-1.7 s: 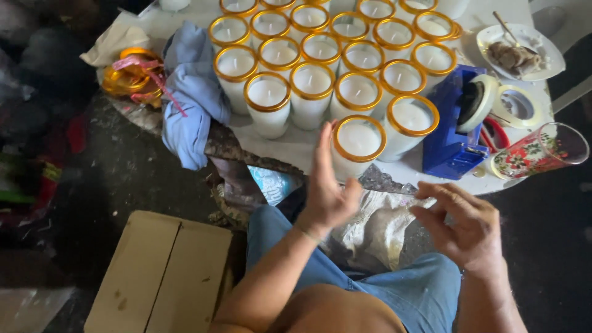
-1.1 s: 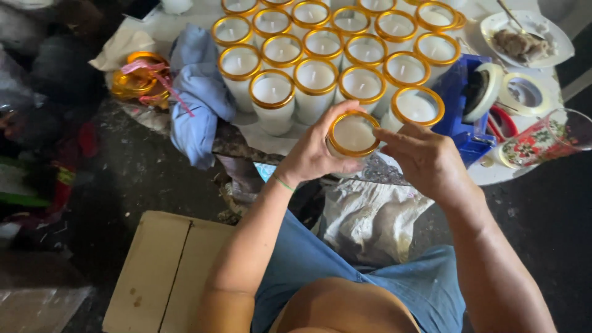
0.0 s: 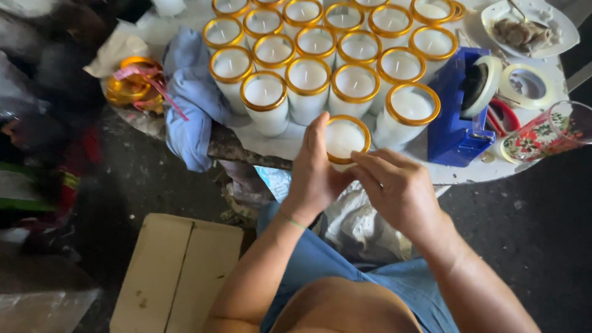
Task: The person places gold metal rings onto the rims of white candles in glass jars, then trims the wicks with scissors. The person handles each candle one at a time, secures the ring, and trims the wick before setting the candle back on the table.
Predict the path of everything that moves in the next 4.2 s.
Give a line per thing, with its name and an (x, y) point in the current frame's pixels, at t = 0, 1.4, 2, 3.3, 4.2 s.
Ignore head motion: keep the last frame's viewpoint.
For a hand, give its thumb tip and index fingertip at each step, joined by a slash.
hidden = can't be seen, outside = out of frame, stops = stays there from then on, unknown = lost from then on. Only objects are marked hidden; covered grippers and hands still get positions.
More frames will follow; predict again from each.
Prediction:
white jar candle with gold ring: (343, 142) (334, 144) (331, 137) (323, 123) (333, 107)
left hand: (361, 168)/(327, 115) (346, 179)/(331, 107) (351, 165)/(321, 112) (322, 150)/(303, 126) (340, 134)/(312, 112)
right hand: (357, 167)/(355, 158) (363, 134)/(357, 129) (359, 131)/(359, 121) (340, 152)/(348, 149) (386, 124)/(393, 125)

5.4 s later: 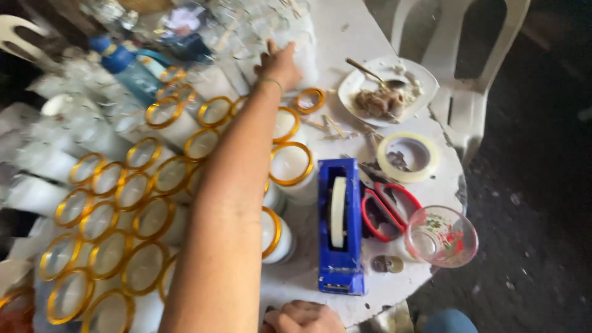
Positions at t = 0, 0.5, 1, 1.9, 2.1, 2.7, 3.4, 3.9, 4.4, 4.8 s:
white jar candle without ring: (300, 61) (299, 66) (282, 128) outside (231, 329) (238, 328) outside outside outside outside
red-handled scissors: (381, 202) (381, 202) (381, 202) (381, 202) (381, 202) (394, 208) outside outside outside outside
wooden wick-holder stick: hidden hidden hidden (230, 316) (234, 304) (247, 299) (245, 312) (237, 307) hidden hidden
left hand: (294, 71)/(295, 50) (307, 70)/(292, 55) unknown
right hand: (260, 319)/(272, 318) (259, 320)/(276, 323) outside (443, 228)/(486, 204) (408, 229)/(412, 231) (388, 211)/(398, 192) outside outside outside outside

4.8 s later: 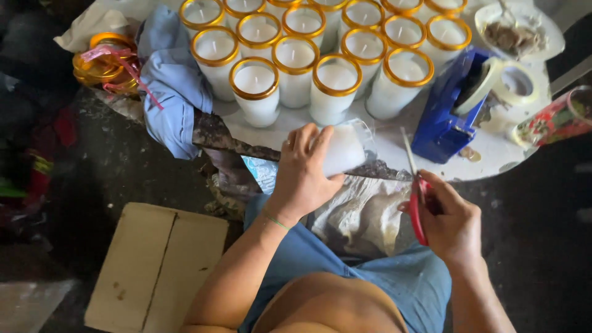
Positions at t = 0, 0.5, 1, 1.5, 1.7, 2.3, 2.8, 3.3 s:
white jar candle without ring: (344, 149) (347, 147) (351, 153) (342, 161) (337, 153) (325, 171) (317, 171) (317, 168)
red-handled scissors: (416, 188) (404, 185) (374, 196) (382, 215) (406, 175) (396, 192) (378, 197) (344, 211)
left hand: (337, 173)/(330, 131) (344, 173)/(330, 133) (352, 174)/(334, 141) (339, 189)/(321, 144) (337, 193)/(312, 145) (301, 171)/(315, 171) (290, 164)/(317, 171) (286, 164)/(317, 166)
right hand: (408, 202)/(418, 177) (371, 217)/(369, 196) (378, 209)/(373, 185) (379, 206)/(378, 201) (390, 199)/(383, 189) (386, 196)/(381, 186) (362, 203)/(354, 190) (354, 218)/(351, 204)

